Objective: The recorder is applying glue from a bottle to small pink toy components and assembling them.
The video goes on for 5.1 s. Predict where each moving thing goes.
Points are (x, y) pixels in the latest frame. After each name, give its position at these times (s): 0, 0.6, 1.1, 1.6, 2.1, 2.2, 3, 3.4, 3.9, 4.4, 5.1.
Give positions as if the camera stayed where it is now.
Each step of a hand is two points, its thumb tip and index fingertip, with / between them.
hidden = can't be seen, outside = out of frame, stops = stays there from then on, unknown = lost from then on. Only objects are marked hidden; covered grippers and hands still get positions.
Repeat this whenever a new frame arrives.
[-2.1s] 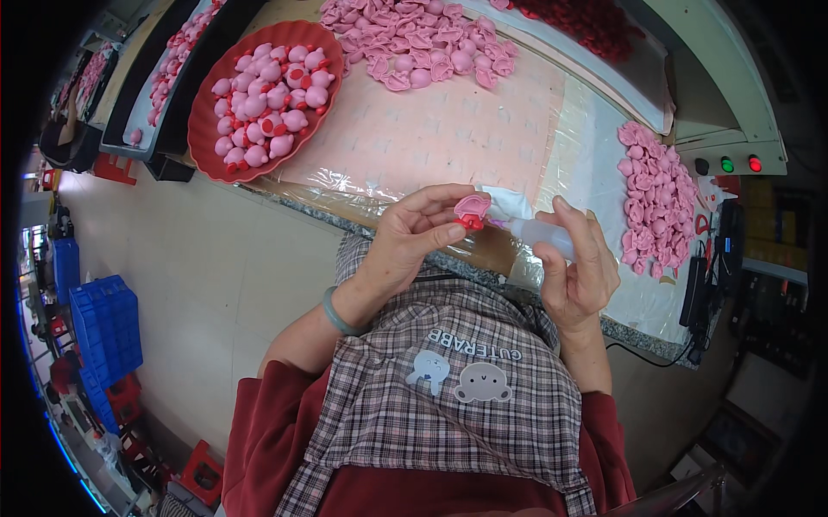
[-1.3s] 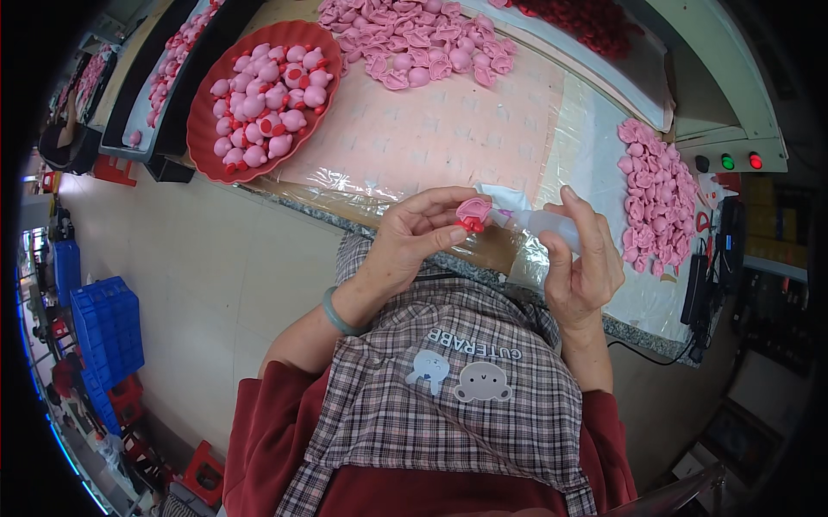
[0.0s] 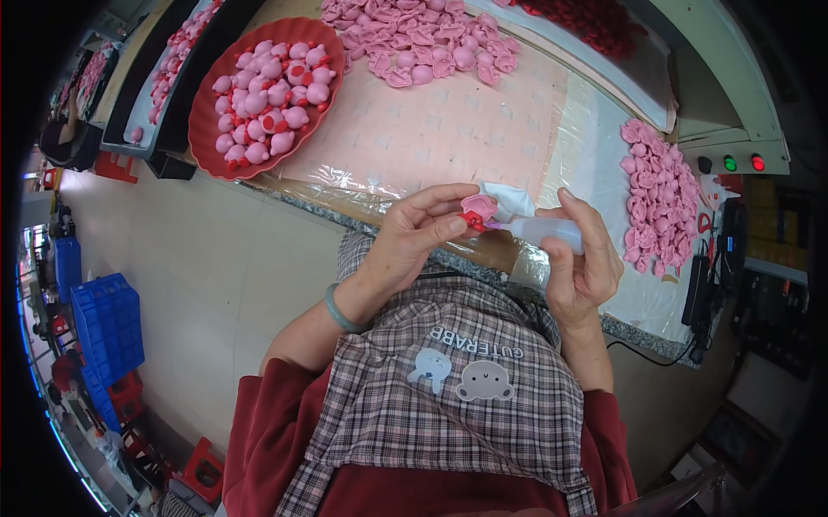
small translucent glue bottle: (546, 233) (558, 224) (502, 125) (488, 116) stops
pink toy body with red feet: (477, 211) (478, 210) (474, 213) (468, 212) (467, 213) (468, 212) (474, 213) (495, 235) (493, 243) (488, 232) (491, 231)
pink toy half shell: hidden hidden hidden hidden (602, 194) (594, 196) (572, 179) (516, 233) (500, 238) (497, 226) (494, 226)
left hand: (463, 219)/(476, 186) (463, 217)/(477, 187) (463, 222)/(476, 192) (455, 219)/(465, 188) (457, 221)/(468, 190) (456, 221)/(466, 190) (459, 219)/(472, 188) (485, 245)/(489, 211) (484, 252)/(491, 220) (480, 232)/(485, 199) (481, 227)/(487, 207)
right hand: (538, 233)/(564, 189) (551, 222)/(572, 182) (494, 142)/(498, 115) (620, 192)/(629, 179) (617, 203)/(617, 192) (605, 202)/(602, 192) (570, 189)/(575, 168) (514, 254)/(522, 223) (509, 253)/(507, 229) (500, 249)/(498, 216) (497, 235)/(499, 206)

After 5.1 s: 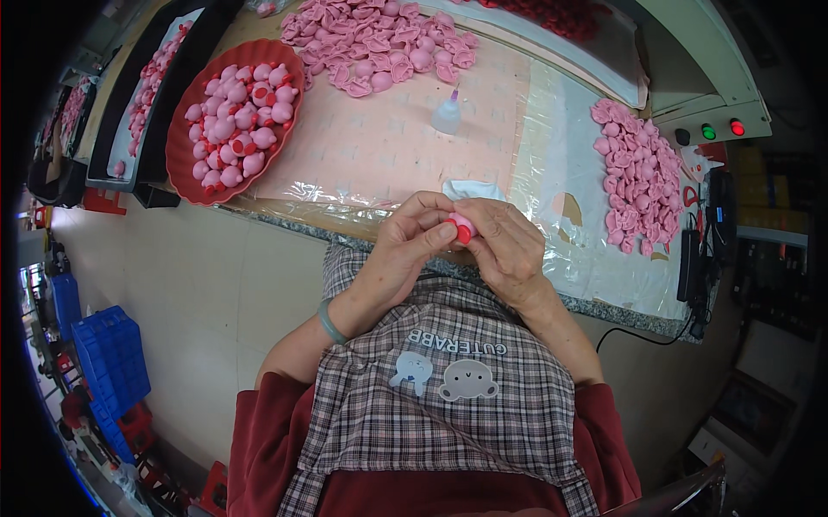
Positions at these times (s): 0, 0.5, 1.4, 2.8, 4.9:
pink toy body with red feet: (461, 229) (473, 226) (476, 241) (468, 236) (445, 233)
pink toy half shell: (463, 224) (474, 221) (477, 237) (467, 232) (457, 233)
left hand: (450, 225)/(455, 205) (454, 235)/(455, 212) (458, 247)/(458, 231) (455, 248)/(456, 217) (451, 248)/(449, 218)

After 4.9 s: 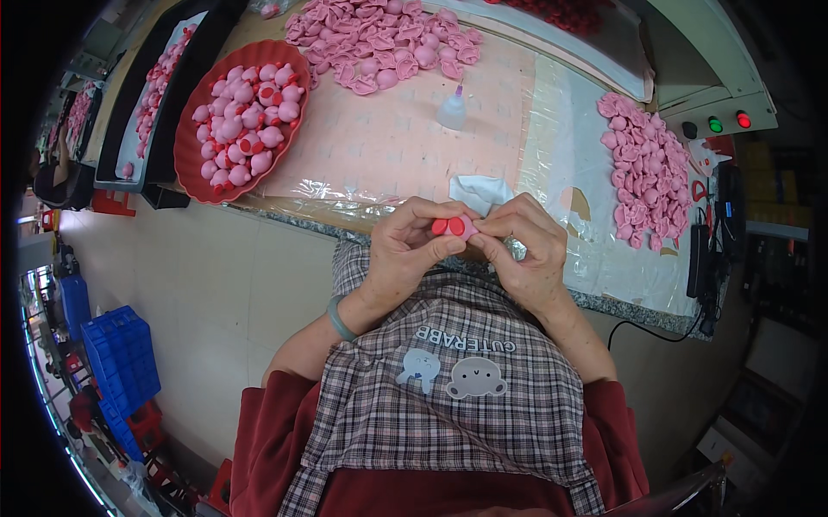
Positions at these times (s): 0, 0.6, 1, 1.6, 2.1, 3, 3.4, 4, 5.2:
pink toy body with red feet: (453, 227) (454, 228) (452, 227) (435, 206) (446, 225) (446, 213) (452, 210) (449, 219) (452, 217)
pink toy half shell: (464, 227) (465, 228) (464, 227) (441, 208) (446, 210) (454, 213) stops
small white cloth: (480, 191) (480, 191) (480, 191) (473, 196) (464, 222) (482, 211) (468, 160) stops
left hand: (458, 243)/(456, 212) (459, 244)/(455, 213) (458, 242)/(453, 214) (428, 213)/(434, 188) (451, 238)/(447, 211) (453, 226)/(447, 190) (433, 206)/(442, 185) (437, 217)/(436, 205) (452, 225)/(460, 200)
right hand: (475, 237)/(483, 228) (476, 237)/(482, 228) (475, 236)/(479, 227) (491, 195)/(493, 176) (461, 212)/(465, 209) (483, 191)/(483, 183) (451, 230)/(455, 188) (456, 230)/(450, 195) (478, 222)/(477, 205)

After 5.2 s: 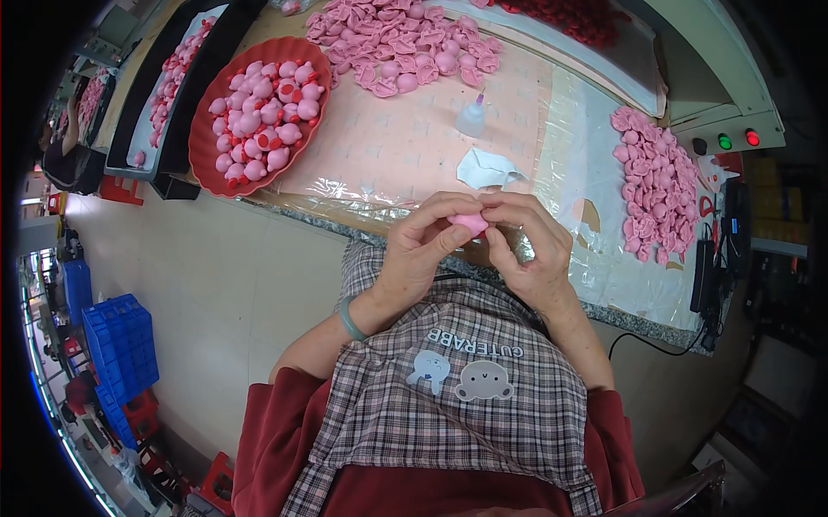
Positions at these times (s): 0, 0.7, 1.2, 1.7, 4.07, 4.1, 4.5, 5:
left hand: (468, 231)/(477, 207) (471, 238)/(474, 215) (470, 237)/(473, 214) (452, 218)/(470, 202) (277, 119)/(283, 99) (279, 117)/(285, 96) (244, 126)/(235, 94) (465, 94)/(471, 81)
right hand: (493, 229)/(493, 213) (489, 230)/(492, 223) (486, 229)/(491, 224) (487, 229)/(493, 217) (513, 215)/(507, 190) (515, 216)/(508, 191) (535, 198)/(530, 179) (567, 120)/(563, 107)

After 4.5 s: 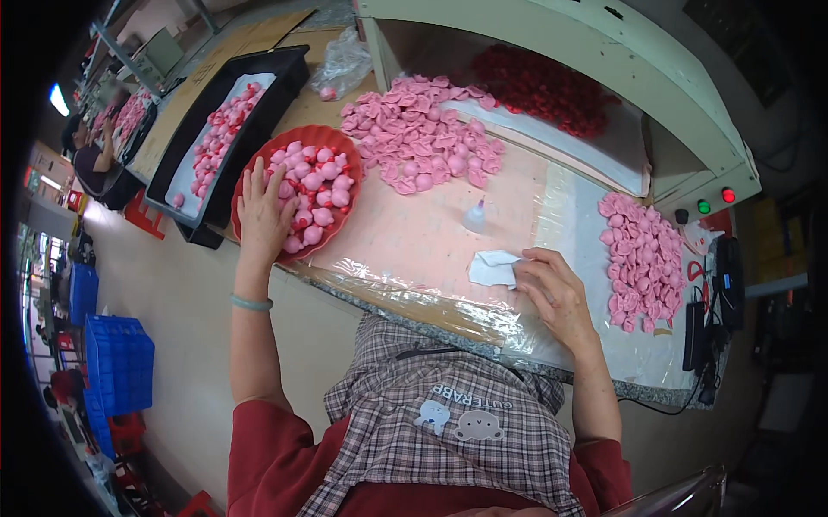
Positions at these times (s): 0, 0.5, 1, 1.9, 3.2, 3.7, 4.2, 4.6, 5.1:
pink toy half shell: hidden hidden hidden (463, 274) (486, 297) (488, 303) (487, 309) stops
red toy feet piece: hidden hidden hidden hidden (532, 290) (517, 295) (499, 303) stops
left hand: (288, 197)/(283, 166) (478, 192)/(484, 179) (478, 179)/(483, 171) (459, 281)/(459, 270) (480, 308)/(488, 291) (484, 313)/(491, 299) (488, 316)/(490, 299) (486, 319)/(486, 305) (484, 312)/(484, 307)
right hand: (531, 285)/(528, 269) (564, 214)/(561, 202) (582, 135)/(588, 123) (592, 138)/(594, 135) (521, 292)/(522, 278) (513, 306)/(511, 286) (502, 307)/(501, 299) (501, 312)/(500, 307) (496, 319)/(498, 305)

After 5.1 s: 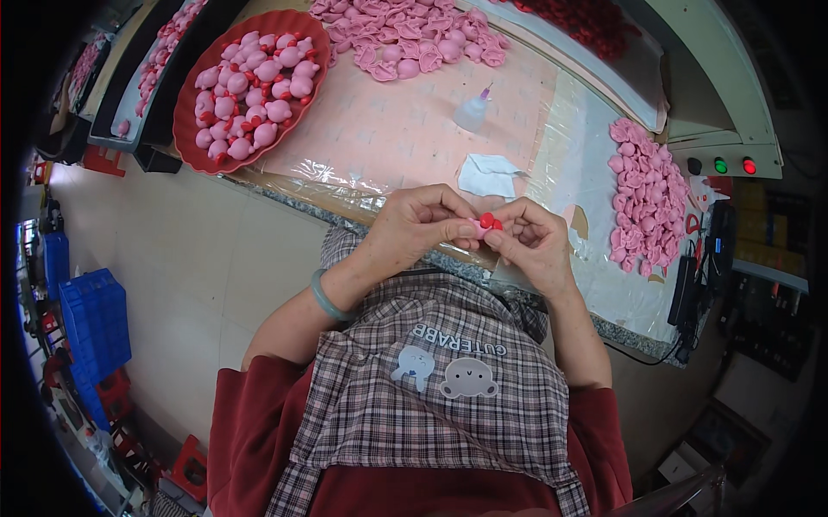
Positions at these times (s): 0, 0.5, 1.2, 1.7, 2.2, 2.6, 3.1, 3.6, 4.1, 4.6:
pink toy half shell: (476, 229) (475, 228) (471, 209) (465, 209) (462, 206) (480, 209) (479, 236) (481, 220) (466, 200) (454, 195)
red toy feet piece: (490, 222) (488, 225) (480, 204) (477, 205) (474, 203) (477, 225) (472, 251) (472, 235) (463, 215) (451, 211)
left hand: (472, 227)/(471, 222) (469, 225)/(466, 220) (466, 212)/(473, 192) (469, 217)/(470, 199) (465, 218)/(465, 200) (468, 232)/(482, 197) (461, 257)/(474, 210) (462, 243)/(468, 195) (451, 222)/(462, 175) (437, 207)/(455, 172)
right hand: (486, 236)/(488, 220) (474, 237)/(485, 223) (478, 229)/(479, 203) (486, 220)/(481, 198) (484, 223)/(484, 190) (478, 235)/(485, 199) (471, 263)/(490, 225) (472, 245)/(489, 215) (462, 232)/(479, 186) (472, 126)/(486, 92)

